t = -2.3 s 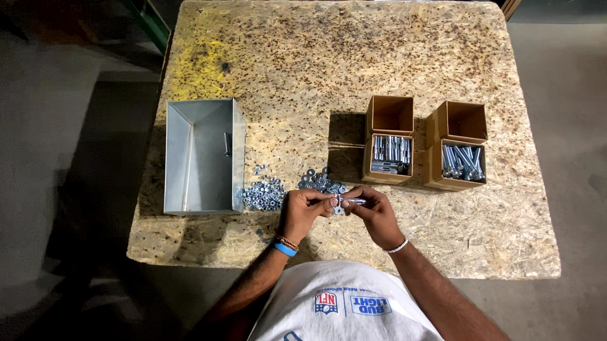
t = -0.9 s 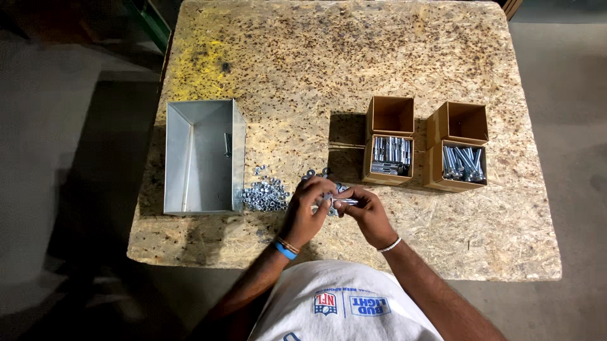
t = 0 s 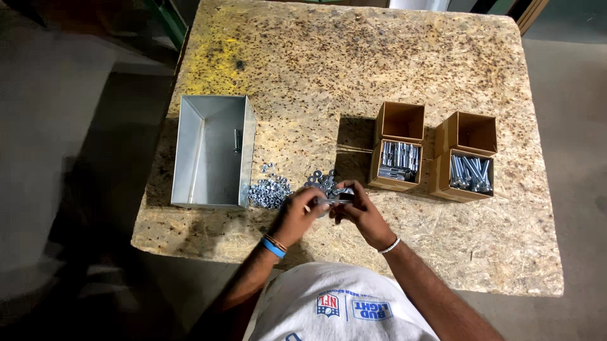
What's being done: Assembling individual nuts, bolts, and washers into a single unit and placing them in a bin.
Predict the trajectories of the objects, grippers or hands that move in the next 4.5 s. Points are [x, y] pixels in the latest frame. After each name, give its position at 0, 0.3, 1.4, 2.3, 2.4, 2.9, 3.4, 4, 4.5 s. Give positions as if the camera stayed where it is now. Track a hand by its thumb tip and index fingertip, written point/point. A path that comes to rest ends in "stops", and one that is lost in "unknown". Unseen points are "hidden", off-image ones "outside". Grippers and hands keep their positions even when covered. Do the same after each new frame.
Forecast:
steel bolt with sleeve, washer and nut: [333, 202] [240, 167] [231, 149] stops
steel bolt: hidden hidden hidden [479, 184] [480, 183] [451, 194] [398, 195] [364, 210] [359, 219]
metal anchor sleeve: hidden hidden hidden hidden hidden [393, 158] [358, 187] [332, 210] [342, 217]
left hand: [325, 202]/[322, 195] [243, 167]/[236, 159] [226, 155]/[232, 148] [373, 180]/[372, 168] [386, 180]/[385, 166] [392, 165]/[392, 159] [345, 184]/[352, 179] [319, 212]/[328, 206] [325, 216]/[335, 211]
right hand: [336, 205]/[337, 187] [347, 201]/[347, 188] [409, 183]/[413, 180] [475, 182]/[481, 186] [483, 181]/[490, 186] [456, 201]/[452, 198] [393, 195]/[394, 191] [361, 213]/[362, 211] [367, 222]/[366, 222]

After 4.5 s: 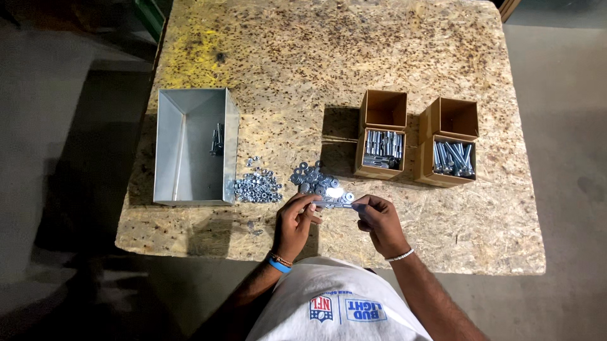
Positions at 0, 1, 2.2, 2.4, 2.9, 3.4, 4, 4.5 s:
steel bolt: [345, 206] [339, 218] [323, 217] [325, 218] [340, 198] [347, 197] [349, 191] [352, 189]
flat steel washer: hidden [308, 204] [317, 211] [319, 209] [334, 196] [338, 196] [337, 193] [338, 191]
small hex nut: hidden hidden hidden hidden [271, 187] [324, 193] [334, 192] [336, 190]
left hand: [310, 204]/[320, 198] [305, 212]/[302, 206] [314, 213]/[318, 206] [314, 217]/[319, 206] [282, 203]/[280, 198] [326, 196]/[325, 187] [334, 194]/[333, 187] [334, 192]/[335, 185]
right hand: [353, 208]/[353, 208] [339, 221]/[337, 219] [326, 215]/[323, 215] [326, 214]/[324, 213] [340, 197]/[340, 196] [343, 199]/[340, 195] [341, 195]/[337, 191] [343, 193]/[338, 189]

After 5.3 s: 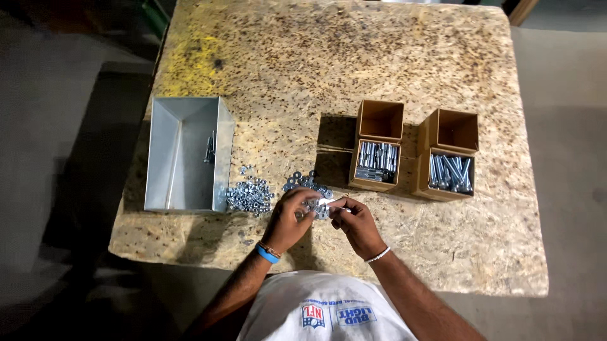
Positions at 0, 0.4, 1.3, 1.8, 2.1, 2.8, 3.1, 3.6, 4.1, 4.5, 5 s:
steel bolt: [339, 209] [332, 213] [297, 207] [184, 161] [195, 149] stops
steel bolt: hidden hidden hidden hidden hidden hidden [461, 184] [460, 178] [453, 171] [473, 164] [445, 179]
left hand: [313, 209]/[320, 200] [313, 212]/[314, 212] [280, 209]/[281, 202] [177, 159]/[176, 153] [194, 148]/[196, 144] [200, 157]/[207, 164] [237, 181]/[244, 191] [267, 209]/[274, 221] [298, 205]/[305, 210] [370, 178]/[368, 164] [374, 162]/[375, 155]
right hand: [332, 210]/[328, 206] [322, 215]/[323, 210] [323, 211]/[319, 205] [330, 208]/[325, 206] [339, 209]/[335, 205] [438, 184]/[444, 183] [453, 183]/[460, 179] [452, 179]/[457, 172] [448, 174]/[460, 176] [482, 171]/[486, 172] [448, 186]/[434, 179]

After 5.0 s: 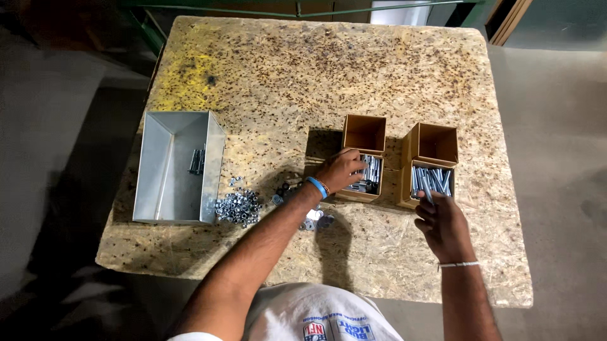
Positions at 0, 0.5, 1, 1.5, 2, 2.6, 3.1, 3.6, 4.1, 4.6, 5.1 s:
steel bolt: [427, 191] [372, 198] [317, 231] [303, 241] [312, 249] [313, 252] [304, 251] [289, 234] stops
metal anchor sleeve: [361, 167] [332, 165] [293, 220] [290, 236] hidden hidden hidden hidden hidden hidden hidden
flat steel washer: hidden hidden hidden hidden [284, 225] [288, 225] [293, 240] [288, 227] [292, 227] [284, 229] [283, 230]
small hex nut: hidden hidden hidden hidden hidden hidden hidden hidden [231, 207] [266, 230] [271, 232]
left hand: [361, 175]/[362, 168] [318, 162]/[326, 159] [277, 214]/[290, 213] [275, 233]/[287, 230] [286, 232]/[281, 228] [290, 228]/[285, 223] [291, 236]/[294, 232] [253, 229]/[252, 220] [243, 217]/[238, 217] [264, 235]/[264, 226] [269, 238]/[270, 229]
right hand: [430, 197]/[417, 191] [375, 203]/[373, 197] [319, 232]/[319, 227] [309, 241]/[310, 236] [314, 249]/[313, 249] [312, 241]/[314, 245] [304, 241]/[305, 244] [293, 228]/[293, 233] [297, 226]/[295, 227] [289, 232]/[288, 229] [286, 232]/[288, 227]

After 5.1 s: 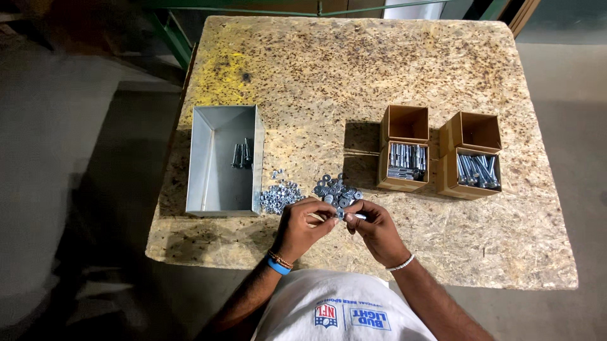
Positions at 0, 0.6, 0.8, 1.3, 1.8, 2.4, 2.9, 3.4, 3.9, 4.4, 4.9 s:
steel bolt: [354, 216] [352, 208] [352, 203] [354, 200] [355, 201] [348, 210] [273, 186] [234, 155] stops
flat steel washer: [341, 214] [339, 208] [339, 204] [342, 200] [343, 200] [337, 210] hidden hidden hidden hidden hidden
small hex nut: [337, 214] [335, 208] [335, 202] [337, 198] [339, 198] [333, 209] hidden hidden hidden hidden hidden
steel bolt: hidden hidden hidden hidden hidden hidden hidden hidden [482, 169] [490, 166] [428, 186]
left hand: [335, 220]/[335, 211] [334, 205]/[336, 198] [335, 203]/[334, 195] [340, 204]/[339, 185] [328, 200]/[339, 190] [332, 206]/[328, 213] [274, 189]/[271, 187] [235, 160]/[234, 156] [242, 165]/[245, 164] [289, 188]/[293, 187] [350, 198]/[353, 191]
right hand: [345, 216]/[345, 211] [340, 210]/[342, 205] [340, 205]/[342, 201] [343, 201]/[344, 199] [344, 202]/[346, 199] [336, 210]/[338, 209] [339, 199]/[341, 195] [383, 199]/[383, 198] [469, 174]/[479, 170] [486, 169]/[495, 179] [430, 204]/[423, 191]

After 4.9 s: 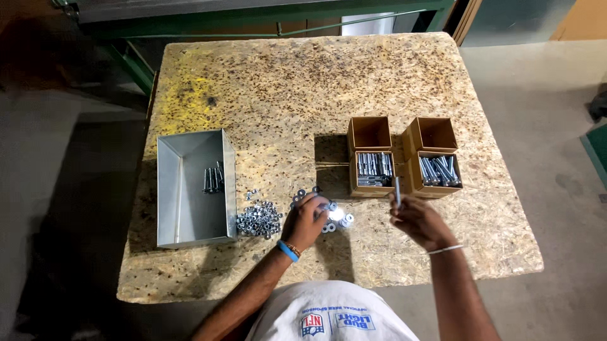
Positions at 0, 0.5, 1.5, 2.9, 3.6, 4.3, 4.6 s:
steel bolt: [397, 191] [387, 167] [335, 217] [345, 235] [344, 236] [321, 230] [325, 232]
metal anchor sleeve: hidden [381, 170] [316, 214] hidden hidden hidden hidden
flat steel washer: hidden hidden hidden [305, 214] [308, 215] [309, 227] [311, 226]
left hand: [325, 212]/[327, 204] [315, 215]/[315, 209] [315, 217]/[313, 210] [311, 221]/[303, 216] [306, 217]/[306, 220] [306, 231]/[309, 225] [302, 233]/[305, 223]
right hand: [401, 208]/[393, 196] [379, 173]/[388, 171] [333, 220]/[334, 221] [348, 236]/[345, 234] [350, 236]/[346, 232] [321, 230]/[320, 230] [321, 223]/[319, 223]

